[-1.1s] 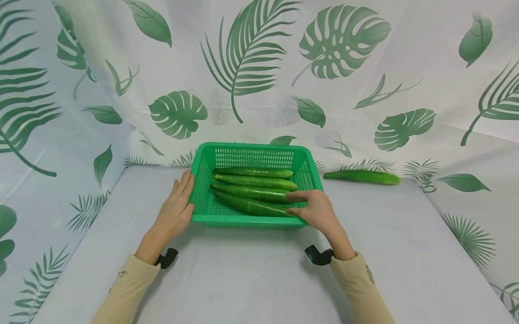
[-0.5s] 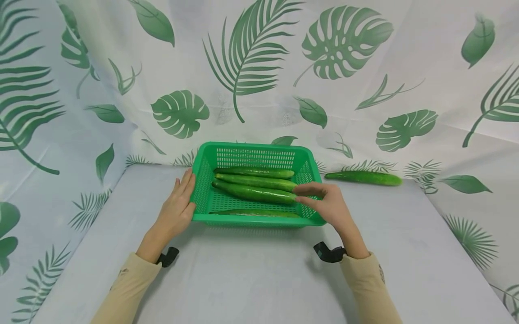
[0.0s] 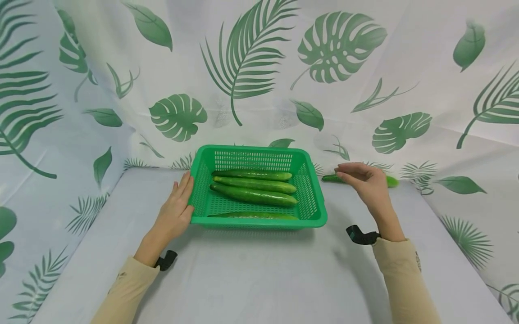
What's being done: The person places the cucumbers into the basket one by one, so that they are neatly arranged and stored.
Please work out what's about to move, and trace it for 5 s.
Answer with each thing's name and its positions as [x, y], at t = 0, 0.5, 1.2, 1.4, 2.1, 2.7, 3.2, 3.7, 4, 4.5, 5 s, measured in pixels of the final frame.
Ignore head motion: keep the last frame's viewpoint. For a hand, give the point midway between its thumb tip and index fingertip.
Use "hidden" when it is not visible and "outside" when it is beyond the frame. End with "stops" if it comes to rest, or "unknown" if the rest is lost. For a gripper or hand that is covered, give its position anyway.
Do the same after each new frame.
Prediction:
long green cucumber: [361, 180] [361, 180] [360, 179] [360, 179] [361, 189] [361, 193] [364, 203] [368, 211] [368, 211] [369, 210] [378, 196]
right hand: [346, 170] [394, 160] [396, 179] [394, 184] [396, 198] [393, 200] [393, 215] [399, 220] [400, 219] [403, 219] [416, 207]

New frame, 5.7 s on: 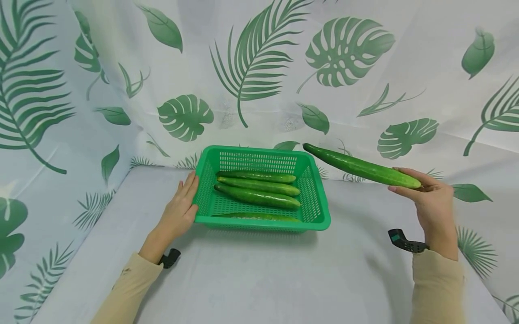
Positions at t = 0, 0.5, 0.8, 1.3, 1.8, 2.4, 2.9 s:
long green cucumber: [362, 167] [304, 168] [275, 182] [264, 201] [260, 204] stops
right hand: [402, 177] [346, 173] [317, 184] [298, 197] [296, 203] [298, 199] [320, 182]

